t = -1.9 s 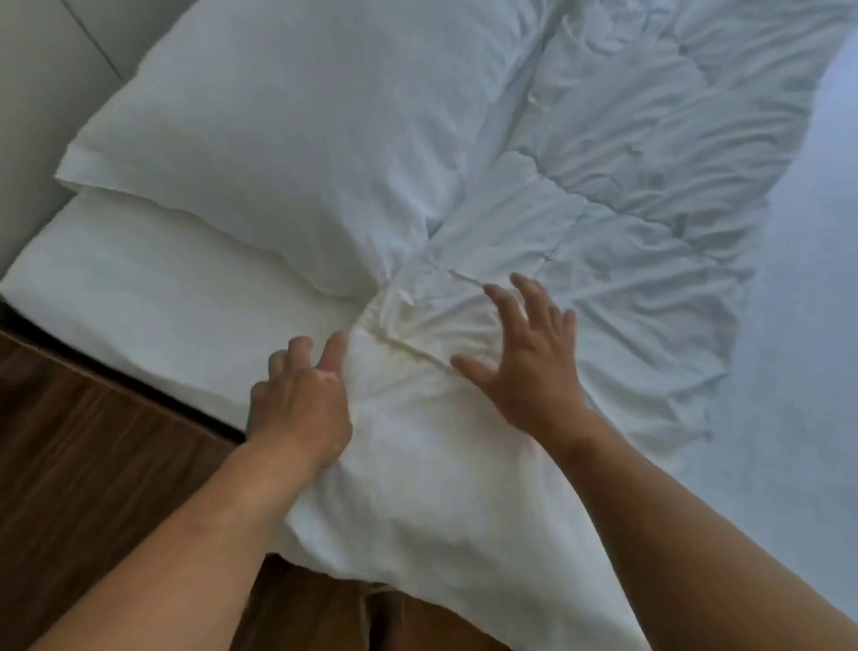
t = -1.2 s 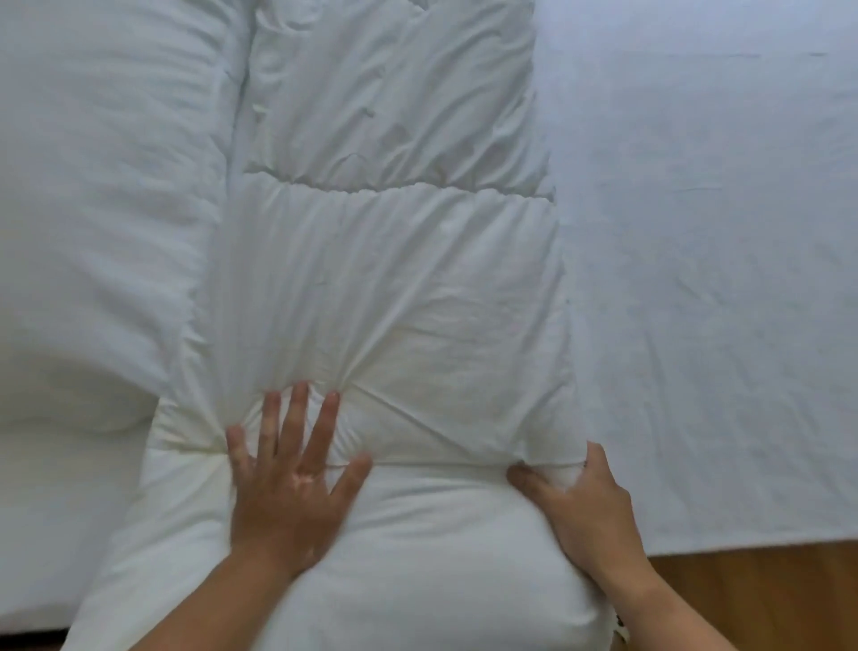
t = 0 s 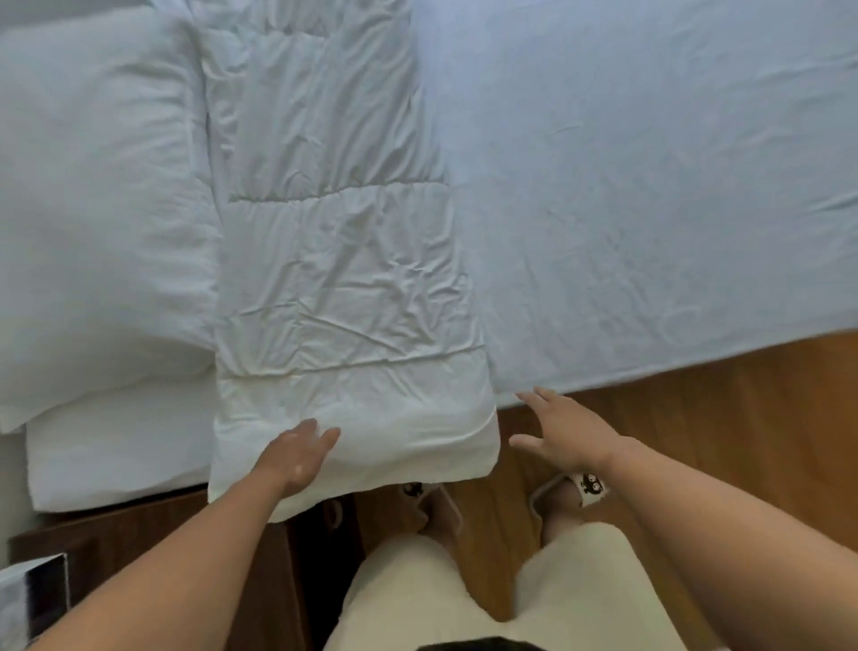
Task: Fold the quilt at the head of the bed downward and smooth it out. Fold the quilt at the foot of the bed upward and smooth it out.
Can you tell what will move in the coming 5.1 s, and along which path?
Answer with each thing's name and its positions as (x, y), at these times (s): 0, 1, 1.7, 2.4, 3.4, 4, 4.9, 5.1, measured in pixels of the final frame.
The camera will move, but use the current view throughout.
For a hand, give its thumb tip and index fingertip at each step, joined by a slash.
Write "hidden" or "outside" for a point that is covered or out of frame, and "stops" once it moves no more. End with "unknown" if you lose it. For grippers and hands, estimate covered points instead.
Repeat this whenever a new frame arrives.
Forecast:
left hand: (334, 427)/(312, 422) outside outside outside outside outside outside outside
right hand: (508, 438)/(517, 388) outside outside outside outside outside outside outside

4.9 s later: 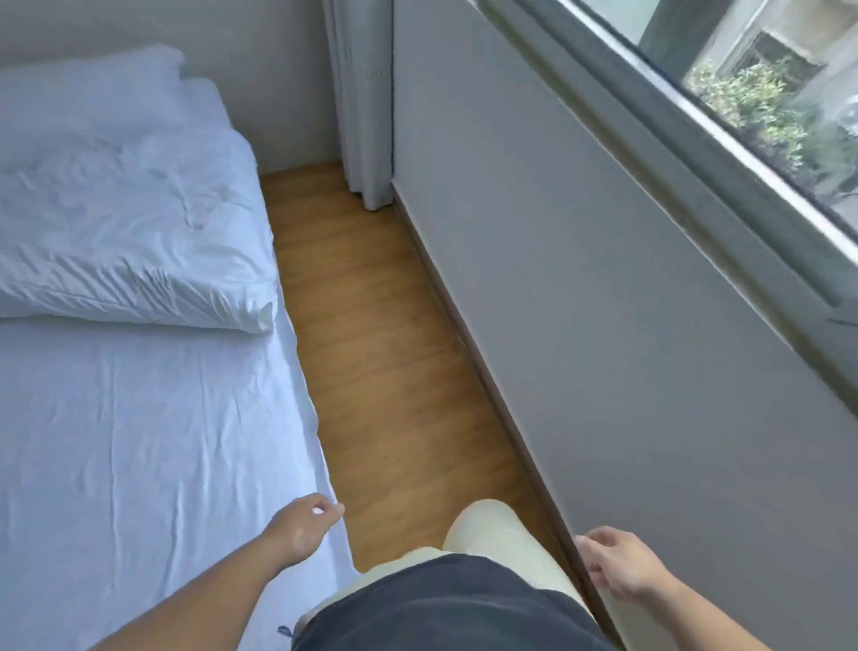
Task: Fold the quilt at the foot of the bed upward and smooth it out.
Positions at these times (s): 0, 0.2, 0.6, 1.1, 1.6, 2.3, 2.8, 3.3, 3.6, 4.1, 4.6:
white quilt: (121, 235) (121, 235) (121, 235) (72, 116) (121, 130) outside outside (114, 51) (41, 37) outside outside
left hand: (338, 504)/(334, 520) (327, 436)/(326, 451) (292, 376)/(289, 393) (202, 272)/(181, 274) (176, 260)/(176, 259) (143, 126)/(139, 123) (134, 101)/(123, 102) (176, 140)/(165, 134) (159, 142)/(140, 148) outside (24, 177)/outside
right hand: (578, 547)/(584, 561) (540, 421)/(550, 433) (428, 255)/(437, 264) (258, 255)/(271, 260) (233, 255)/(238, 256) (206, 99)/(217, 105) (209, 82)/(216, 89) (225, 123)/(226, 128) (198, 121)/(180, 117) (15, 137)/(22, 146) outside

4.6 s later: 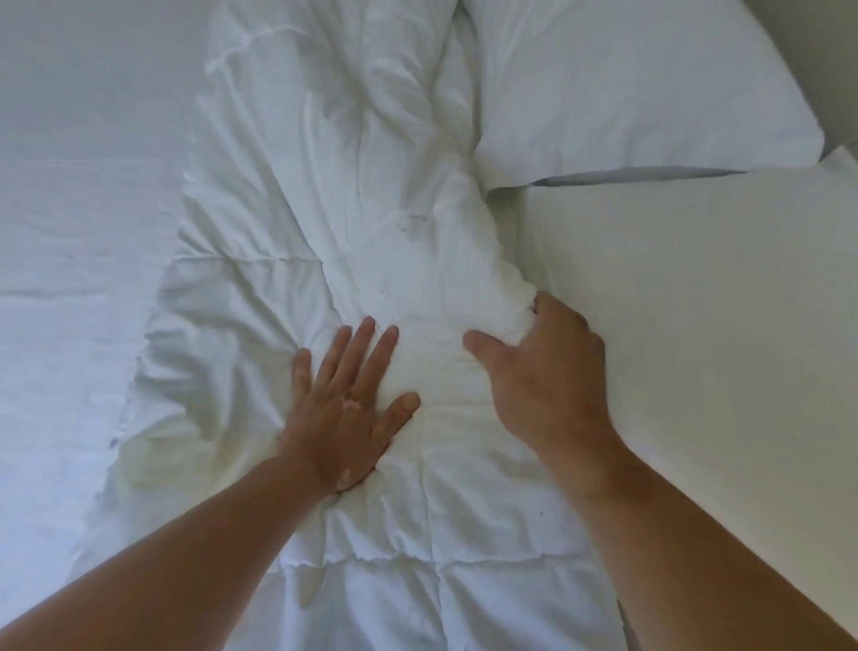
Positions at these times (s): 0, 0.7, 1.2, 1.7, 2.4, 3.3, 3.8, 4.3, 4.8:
white quilt: (355, 282) (346, 195) (333, 148) (354, 149) (332, 103) (99, 259) hidden hidden hidden
left hand: (410, 394)/(388, 328) (360, 239)/(337, 195) (353, 229)/(340, 194) (348, 167)/(331, 132) (348, 162)/(334, 132) (289, 450)/(318, 383) outside outside outside
right hand: (471, 330)/(508, 319) (407, 160)/(442, 185) (444, 193)/(478, 206) (403, 37)/(444, 70) (352, 103)/(372, 65) (352, 463)/(336, 386) outside outside outside

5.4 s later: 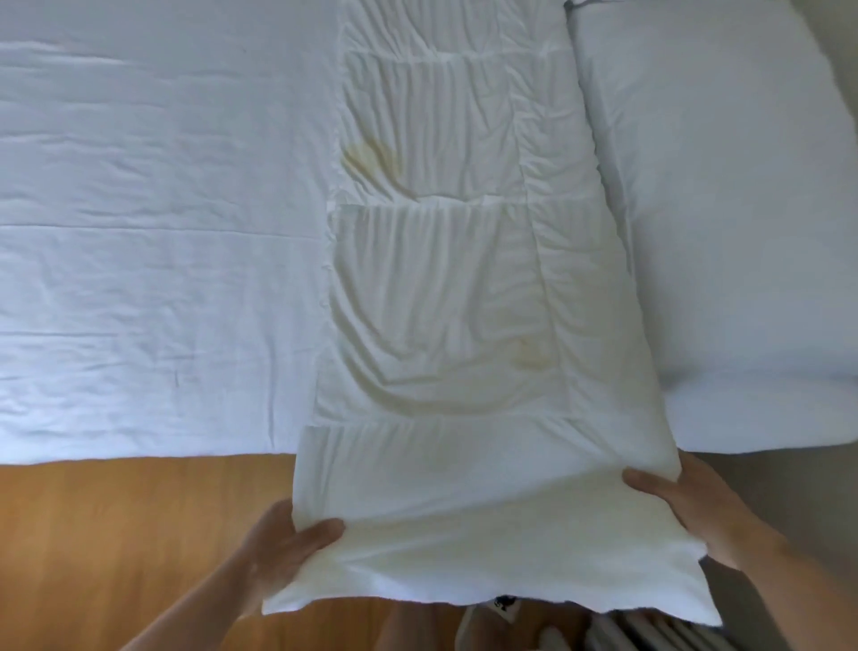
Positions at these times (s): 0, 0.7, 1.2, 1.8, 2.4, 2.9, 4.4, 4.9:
white quilt: (476, 248) (489, 203) (739, 282) outside hidden outside (437, 60) (438, 70)
left hand: (351, 534)/(341, 523) (360, 501)/(328, 518) outside outside unknown
right hand: (620, 479)/(623, 460) (661, 544)/(655, 493) outside unknown

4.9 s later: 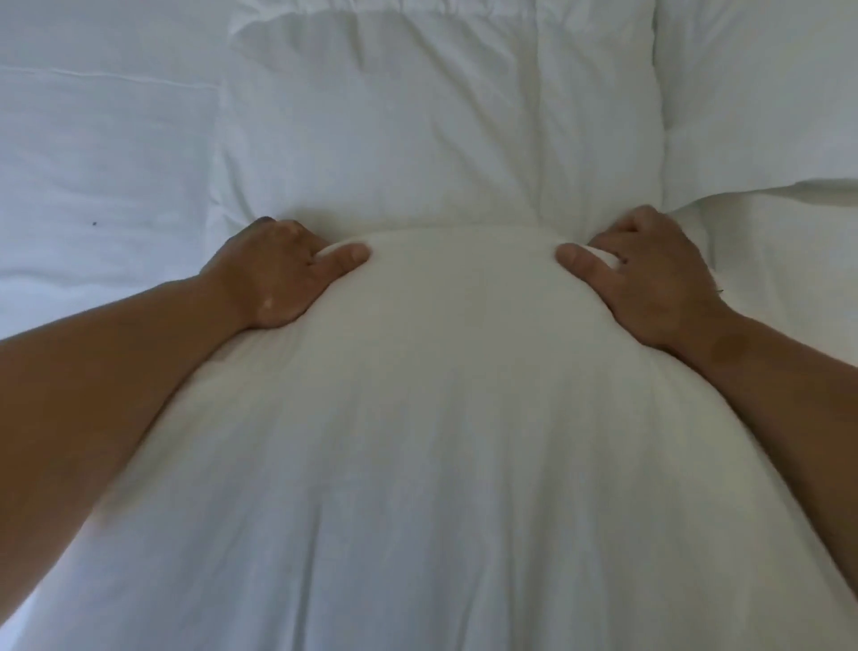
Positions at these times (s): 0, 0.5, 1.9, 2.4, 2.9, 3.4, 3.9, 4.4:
white quilt: (449, 322) (447, 323) outside outside outside hidden hidden hidden
left hand: (365, 247)/(311, 295) (367, 232)/(316, 271) outside outside outside unknown
right hand: (562, 251)/(571, 267) (557, 223)/(597, 267) outside outside outside unknown

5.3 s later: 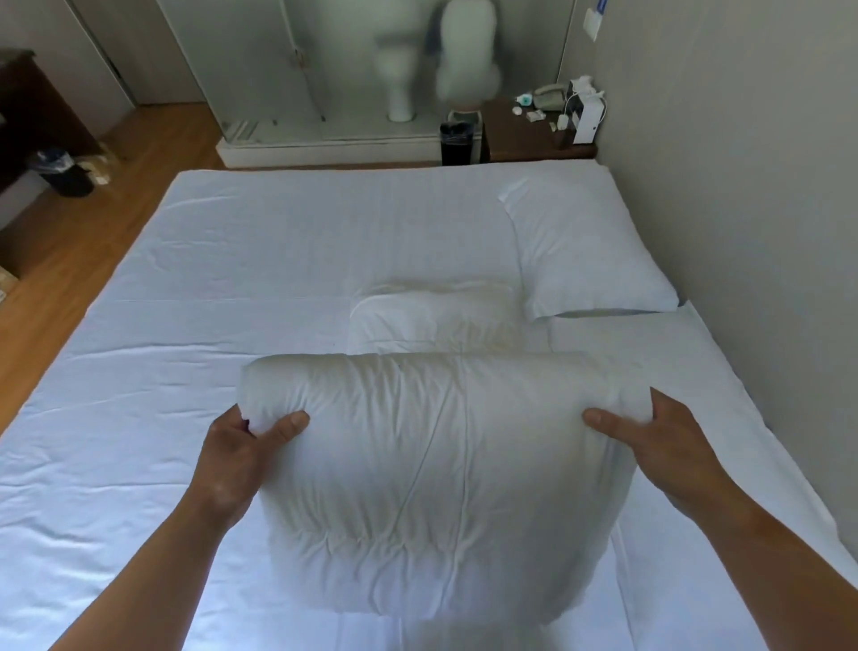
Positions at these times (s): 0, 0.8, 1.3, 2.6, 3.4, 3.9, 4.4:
white quilt: (440, 450) (430, 344) (428, 337) (434, 353) (423, 376) (426, 384) (432, 398)
left hand: (312, 426)/(302, 412) (405, 311)/(400, 290) (407, 306)/(400, 288) (402, 291)/(392, 293) (365, 385)/(339, 370) (344, 435)/(333, 457) (352, 473)/(342, 470)
right hand: (583, 412)/(591, 392) (451, 319)/(466, 296) (449, 304)/(461, 285) (469, 290)/(478, 295) (492, 390)/(521, 373) (519, 444)/(505, 462) (516, 471)/(523, 485)

